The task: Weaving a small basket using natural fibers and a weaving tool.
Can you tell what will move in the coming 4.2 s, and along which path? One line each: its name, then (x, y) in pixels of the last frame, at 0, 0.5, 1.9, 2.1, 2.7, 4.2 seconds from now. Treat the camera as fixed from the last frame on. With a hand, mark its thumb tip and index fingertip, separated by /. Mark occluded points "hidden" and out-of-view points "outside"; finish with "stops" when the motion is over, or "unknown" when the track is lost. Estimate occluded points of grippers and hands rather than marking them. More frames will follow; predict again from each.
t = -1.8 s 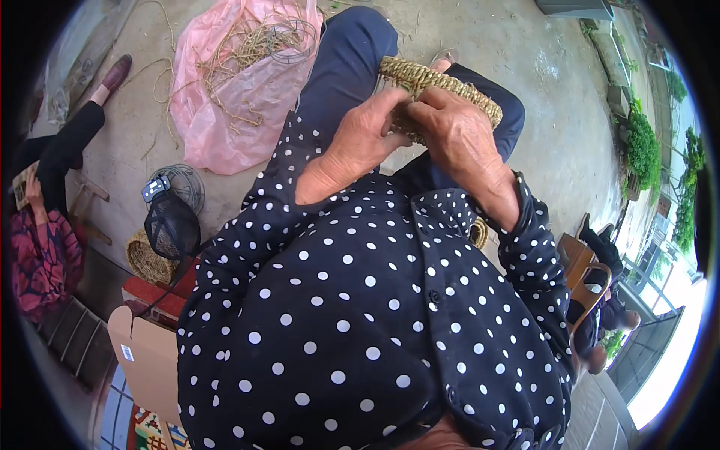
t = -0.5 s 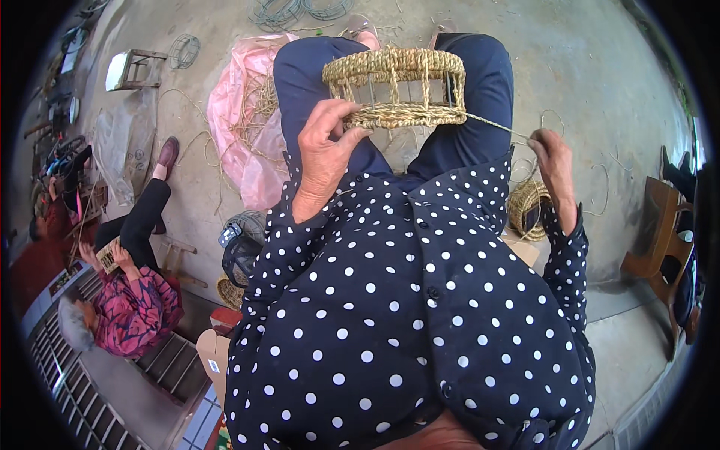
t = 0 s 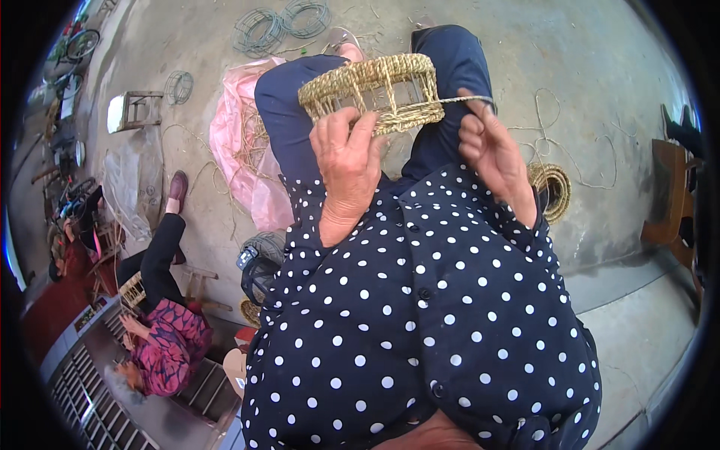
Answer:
small woven basket on wire frame: (371, 94) (356, 99) (382, 87) (374, 89) (368, 92) (369, 99)
long twisted straw cord: (464, 99) (506, 137) (539, 128) (497, 76) (540, 89) (457, 67)
left hand: (381, 140)/(377, 113) (418, 121)/(421, 99) (376, 127)/(364, 106) (372, 131)/(362, 111) (405, 116)/(404, 90) (122, 173)/(124, 169)
right hand: (491, 110)/(459, 99) (617, 160)/(618, 150) (643, 179)/(639, 176) (599, 129)/(603, 114) (644, 132)/(645, 131) (569, 88)/(562, 78)

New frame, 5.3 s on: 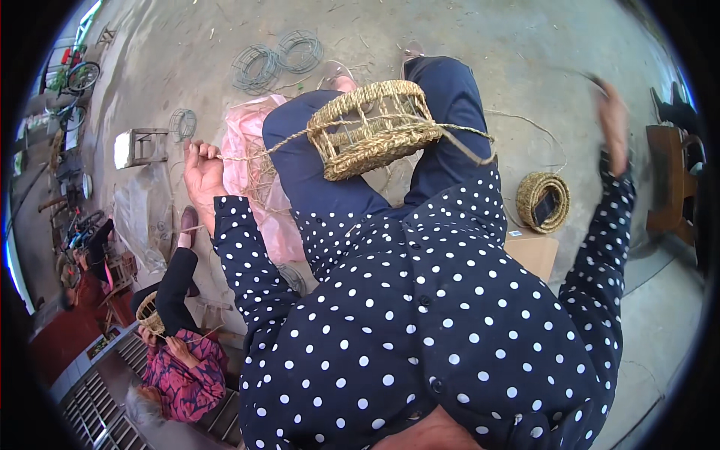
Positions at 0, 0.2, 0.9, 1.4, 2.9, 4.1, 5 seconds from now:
small woven basket on wire frame: (374, 129) (377, 125) (377, 125) (374, 127) (395, 135) (390, 129) (381, 129)
long twisted straw cord: (292, 137) (292, 136) (295, 118) (499, 140) (515, 126) (488, 162) (486, 113)
left hand: (191, 148)/(185, 140) (190, 144)/(186, 135) (212, 120)/(210, 109) (308, 97)/(303, 83) (418, 174)/(411, 167) (313, 143)/(324, 148) (308, 151)/(324, 156)
right hand: (595, 98)/(591, 85) (419, 108)/(421, 92) (429, 109)/(427, 94) (627, 155)/(622, 155) (592, 118)/(585, 116) (637, 127)/(631, 125) (634, 129)/(634, 133)

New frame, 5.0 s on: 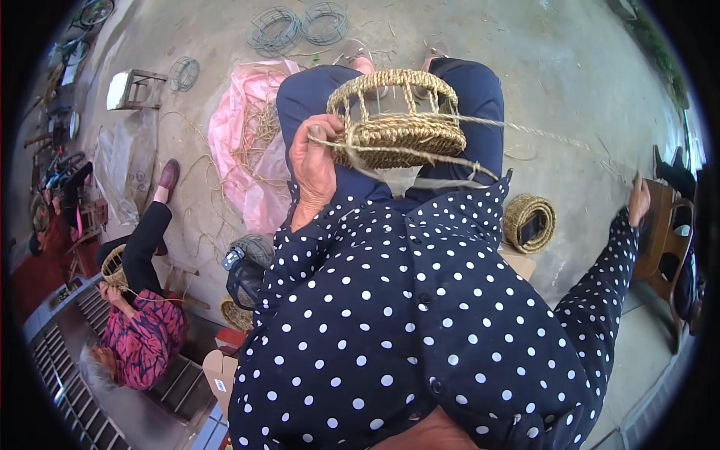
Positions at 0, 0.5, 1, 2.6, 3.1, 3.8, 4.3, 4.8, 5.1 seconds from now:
small woven basket on wire frame: (395, 118) (391, 119) (394, 118) (400, 117) (397, 119) (404, 118) (398, 121) (398, 121) (401, 132)
long twisted straw cord: (495, 124) (434, 154) (473, 158) (487, 131) (514, 135) (488, 124) (503, 147) (499, 142) (473, 188)
left hand: (316, 128)/(330, 136) (310, 130)/(326, 137) (310, 121)/(329, 131) (316, 119)/(338, 121) (332, 123)/(339, 130) (390, 130)/(368, 100) (421, 163)/(420, 125) (449, 160)/(454, 132) (446, 179)/(454, 165)
right hand: (628, 167)/(626, 170) (487, 99)/(482, 92) (584, 144)/(583, 133) (575, 146)/(574, 127) (614, 206)/(620, 197) (532, 136)/(511, 137) (588, 177)/(588, 179) (551, 119)/(544, 107) (450, 138)/(451, 149)

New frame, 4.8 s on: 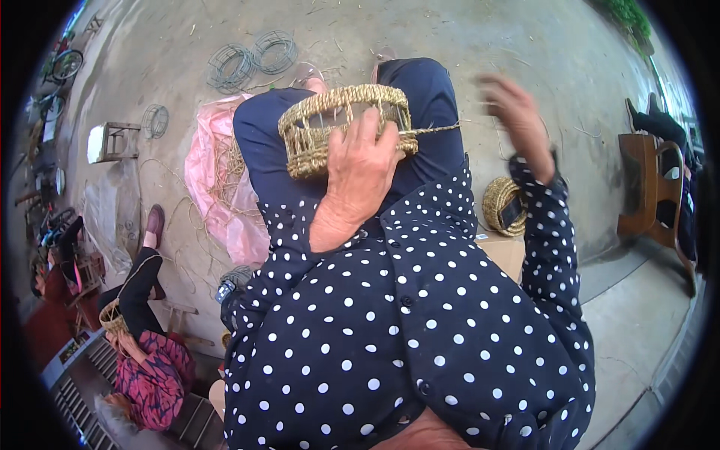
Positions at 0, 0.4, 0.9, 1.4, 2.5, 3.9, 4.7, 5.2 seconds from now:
small woven basket on wire frame: (344, 128) (349, 138) (339, 120) (340, 119) (346, 121) (351, 124) (349, 125) (354, 110)
long twisted straw cord: (444, 128) (427, 179) (455, 98) (445, 129) (457, 106) (502, 137) (494, 142) (511, 151)
left hand: (399, 156)/(397, 127) (397, 175)/(401, 160) (332, 158)/(321, 142) (351, 158)/(335, 128) (380, 154)/(379, 122) (377, 169)/(379, 146) (385, 174)/(387, 153) (347, 152)/(338, 138)
right hand: (502, 97)/(494, 88) (397, 135)/(402, 146) (526, 93)/(517, 96) (552, 143)/(559, 128) (420, 136)/(423, 129) (397, 149)/(405, 126) (385, 134)/(392, 131) (386, 113)/(384, 118)

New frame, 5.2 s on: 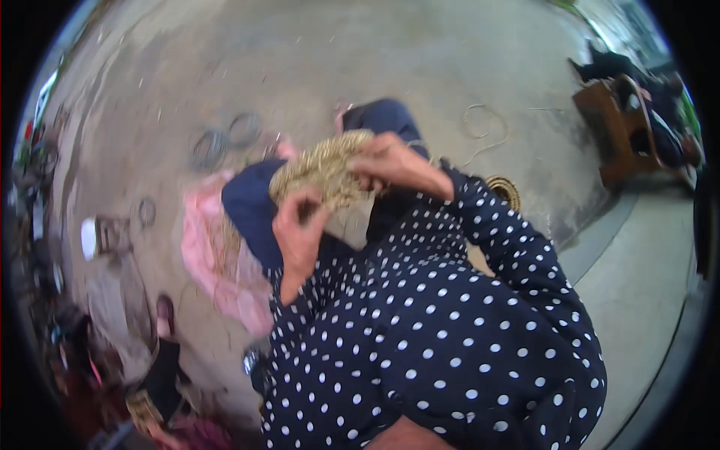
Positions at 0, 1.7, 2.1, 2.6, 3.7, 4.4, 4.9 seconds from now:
small woven basket on wire frame: (324, 171) (322, 182) (315, 186) stops
long twisted straw cord: (467, 157) (374, 141) (391, 134) (387, 167) (375, 165) (389, 166) (373, 145)
left hand: (330, 209)/(318, 199) (184, 240)/(176, 229) (338, 211)/(331, 185) (336, 212)/(332, 188) (274, 196)/(261, 178) (314, 214)/(307, 196) (327, 219)/(315, 196)
right hand: (352, 164)/(352, 169) (368, 149)/(374, 163) (461, 103)/(455, 106) (468, 121)/(460, 108) (504, 111)/(494, 98) (506, 129)/(505, 120) (432, 117)/(428, 111)

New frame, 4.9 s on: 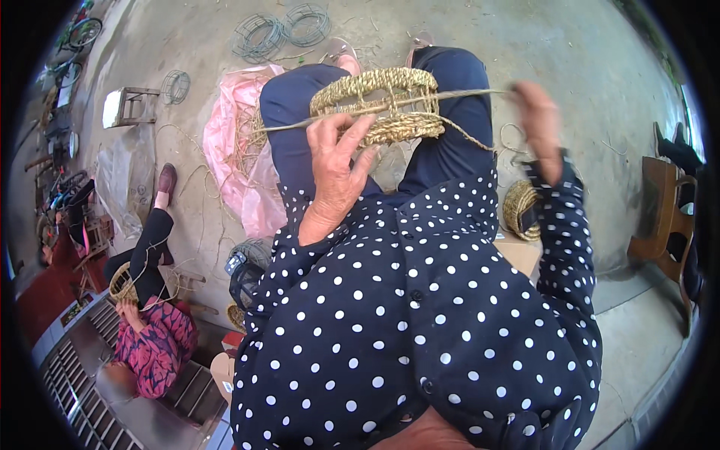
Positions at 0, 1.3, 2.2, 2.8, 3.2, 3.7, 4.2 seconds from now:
small woven basket on wire frame: (376, 107) (392, 103) (385, 113) (379, 113) stops
long twisted straw cord: (450, 94) (517, 110) (439, 176) (433, 158) (522, 120) (461, 120) (491, 127)
left hand: (371, 151)/(369, 121) (410, 142)/(400, 106) (400, 153)/(395, 118) (380, 151)/(377, 101) (376, 159)/(365, 110) (381, 157)/(374, 117) (435, 45)/(430, 52)
right hand: (523, 100)/(522, 92) (635, 143)/(636, 130) (406, 136)/(410, 136) (466, 88)/(468, 85) (637, 168)/(637, 166) (569, 126)/(568, 110) (424, 120)/(429, 111)

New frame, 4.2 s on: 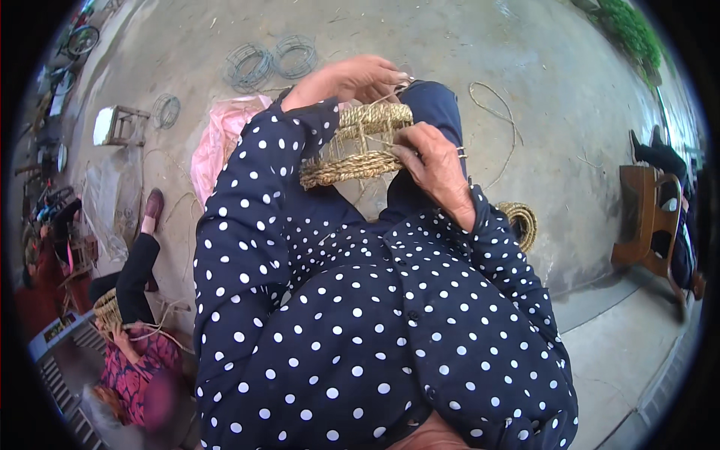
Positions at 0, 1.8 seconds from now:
long twisted straw cord: (461, 152) (417, 150)
left hand: (407, 79)/(403, 85) (183, 130)/(195, 124)
right hand: (398, 151)/(403, 143) (525, 119)/(522, 106)

